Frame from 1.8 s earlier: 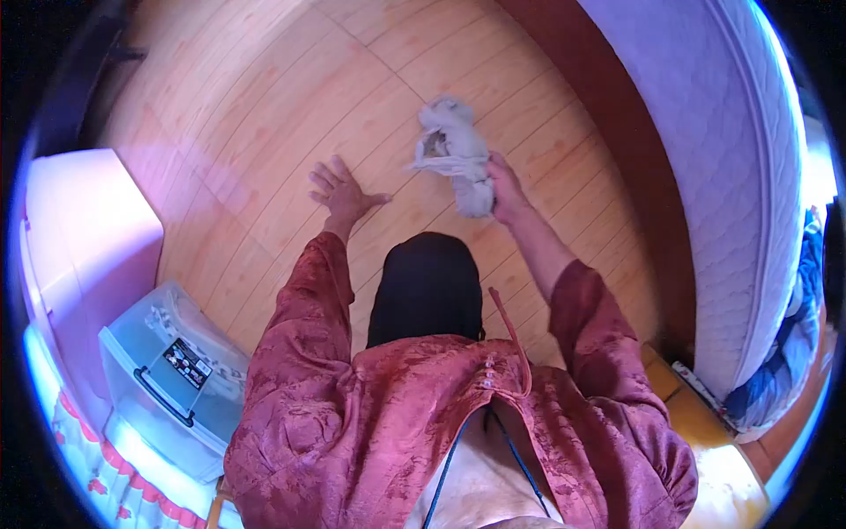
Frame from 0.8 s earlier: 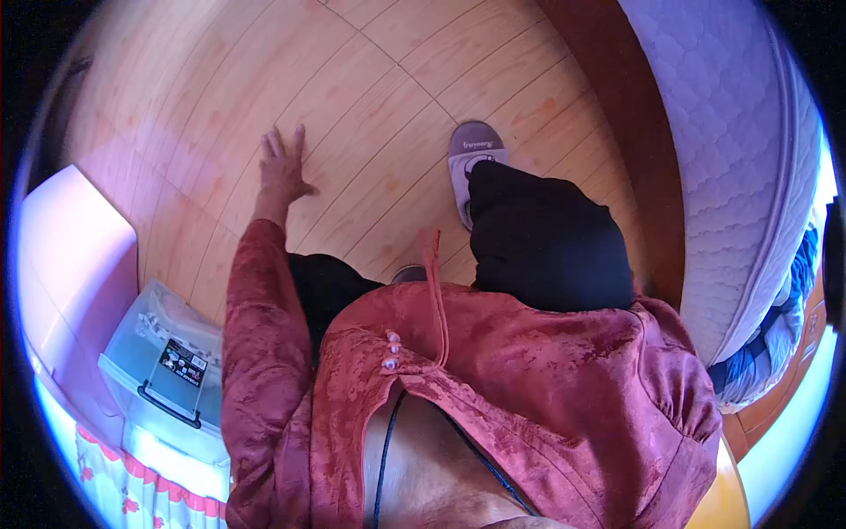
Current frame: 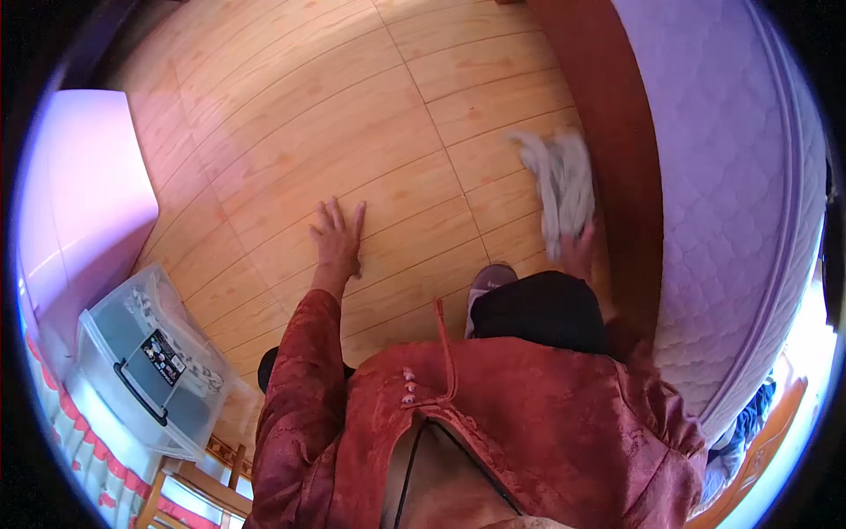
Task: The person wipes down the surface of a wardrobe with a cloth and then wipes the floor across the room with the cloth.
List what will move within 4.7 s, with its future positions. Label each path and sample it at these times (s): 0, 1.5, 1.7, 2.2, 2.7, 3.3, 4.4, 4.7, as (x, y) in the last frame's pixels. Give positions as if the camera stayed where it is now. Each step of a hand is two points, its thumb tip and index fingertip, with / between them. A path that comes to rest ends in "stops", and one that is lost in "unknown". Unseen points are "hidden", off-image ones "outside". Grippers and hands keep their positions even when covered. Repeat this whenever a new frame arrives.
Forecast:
light gray cleaning cloth: (563, 185) (548, 148) (530, 151) (444, 34) (447, 189) (386, 20) (383, 162) (388, 168)
right hand: (566, 226)/(580, 209) (546, 201)/(555, 183) (506, 183)/(512, 168) (460, 35)/(457, 22) (457, 256)/(436, 229) (399, 49)/(382, 42) (404, 200)/(392, 201) (409, 176)/(400, 172)

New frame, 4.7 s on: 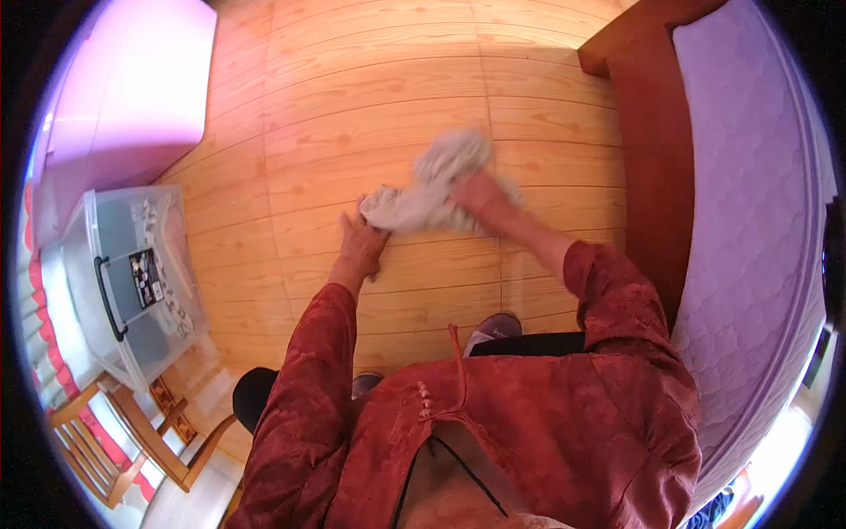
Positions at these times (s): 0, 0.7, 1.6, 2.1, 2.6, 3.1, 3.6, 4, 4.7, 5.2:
light gray cleaning cloth: (438, 189) (374, 244) (252, 322) (233, 279) (436, 157) (442, 283) (395, 111) (428, 177) (424, 178) (498, 146)
left hand: (371, 271)/(399, 211) (344, 274)/(323, 275) (274, 321)/(259, 326) (241, 245)/(231, 249) (432, 223)/(438, 187) (404, 308)/(424, 296) (433, 165)/(420, 132) (452, 279)/(454, 228) (438, 268)/(451, 226) (476, 205)/(506, 191)
right hand: (459, 202)/(452, 196) (436, 194)/(424, 172) (491, 174)/(502, 132) (492, 177)/(500, 132) (490, 176)/(499, 125) (489, 179)/(502, 125) (494, 175)/(507, 129) (505, 181)/(514, 139) (512, 175)/(522, 137) (572, 184)/(603, 151)

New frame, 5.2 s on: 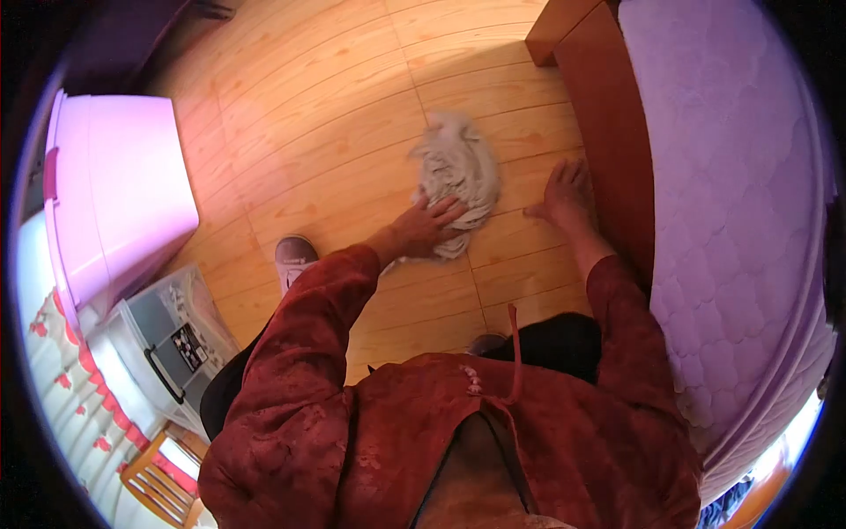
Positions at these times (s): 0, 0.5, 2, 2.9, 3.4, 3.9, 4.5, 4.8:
light gray cleaning cloth: (453, 179) (461, 29) (370, 21) (224, 161) (285, 124) (208, 156) (379, 32) (246, 75)
left hand: (436, 251)/(463, 230) (452, 48)/(453, 32) (386, 59)/(379, 42) (261, 169)/(248, 161) (267, 170)/(258, 155) (203, 173)/(196, 181) (326, 68)/(328, 53) (224, 104)/(219, 99)
right hand: (533, 207)/(566, 160) (530, 211)/(567, 162) (499, 221)/(546, 175) stops

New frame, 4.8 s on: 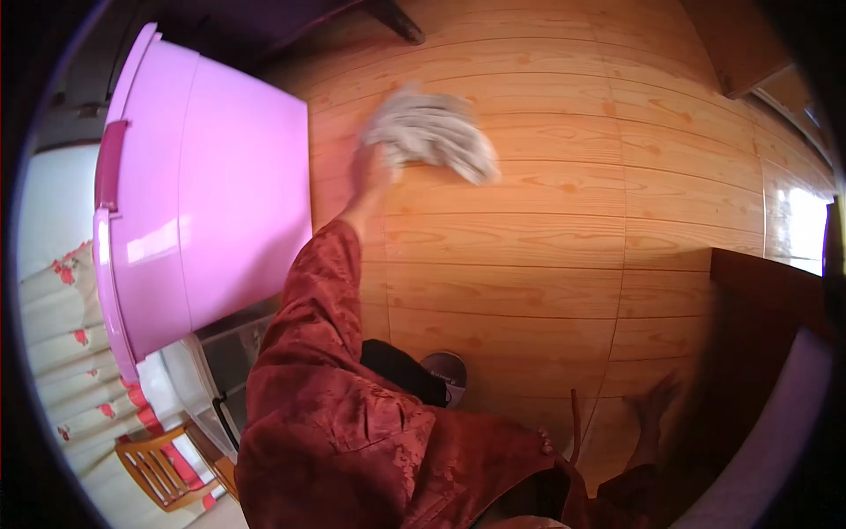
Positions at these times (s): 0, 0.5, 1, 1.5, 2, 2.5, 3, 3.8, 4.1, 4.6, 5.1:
light gray cleaning cloth: (424, 131) (403, 95) (655, 189) (655, 189) (655, 189) (655, 189) (655, 189) (663, 151) (761, 205) (524, 68) (566, 55)
left hand: (392, 159)/(385, 148) (467, 103)/(443, 85) (627, 252)/(647, 215) (464, 202)/(445, 137) (462, 204)/(441, 135) (446, 205)/(441, 137) (448, 198)/(446, 137) (459, 202)/(446, 142) stops
right hand: (626, 400)/(676, 374) (624, 397)/(676, 373) (627, 398)/(677, 373) (628, 400)/(676, 375) (574, 353)/(605, 326) (742, 317)/(769, 268) (653, 231)/(684, 208) (661, 178)/(671, 155) (760, 193)/(762, 201) (567, 107)/(558, 101) (577, 65)/(573, 49)

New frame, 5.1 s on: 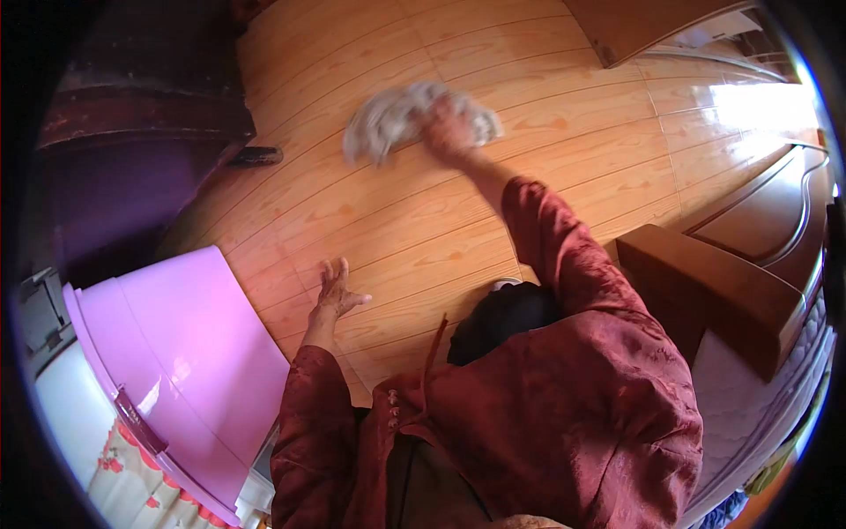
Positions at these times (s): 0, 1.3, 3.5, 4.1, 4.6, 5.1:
light gray cleaning cloth: (411, 118) (307, 211) (403, 140) (433, 58) (422, 72) (360, 122)
right hand: (423, 133)/(415, 115) (324, 222)/(312, 215) (409, 194)/(390, 172) (465, 63)/(458, 47) (401, 105)/(381, 85) (525, 68)/(535, 46)

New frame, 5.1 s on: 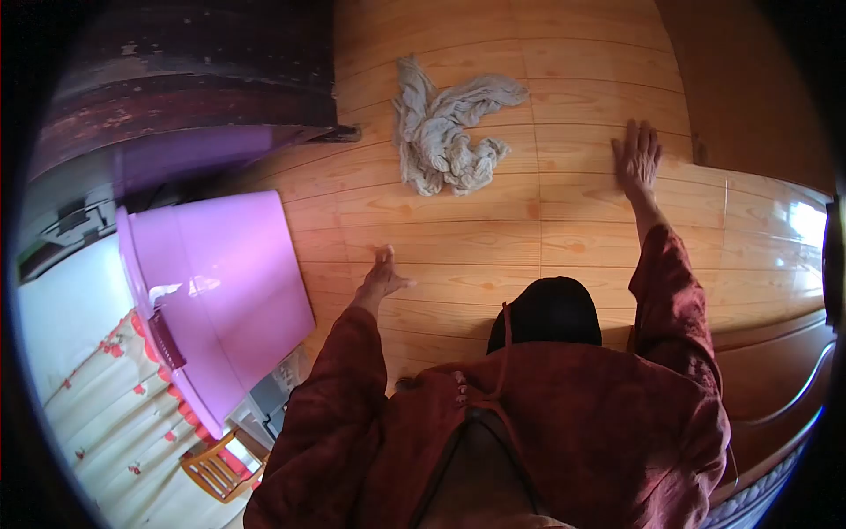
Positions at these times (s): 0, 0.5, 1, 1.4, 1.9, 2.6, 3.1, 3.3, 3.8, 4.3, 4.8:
light gray cleaning cloth: (444, 131) (444, 131) (503, 94) (490, 70) (355, 109) (571, 2) (563, 35) outside (624, 62) (558, 127) (564, 157)
left hand: (411, 286)/(386, 246) (451, 180)/(408, 151) (552, 122)/(532, 75) (489, 72)/(491, 50) (354, 73)/(338, 78) (615, 37)/(615, 12) (561, 33)/(577, 25) outside (647, 114)/(664, 94) (541, 186)/(579, 167) (568, 207)/(583, 209)
right hand: (618, 140)/(637, 121) (624, 148)/(636, 125) (623, 145)/(634, 122) (624, 144)/(635, 120) (623, 145)/(635, 120) (622, 146)/(637, 122) (624, 146)/(639, 125) (625, 146)/(640, 125) (626, 147)/(641, 126) (638, 148)/(656, 135) (627, 178)/(639, 168)

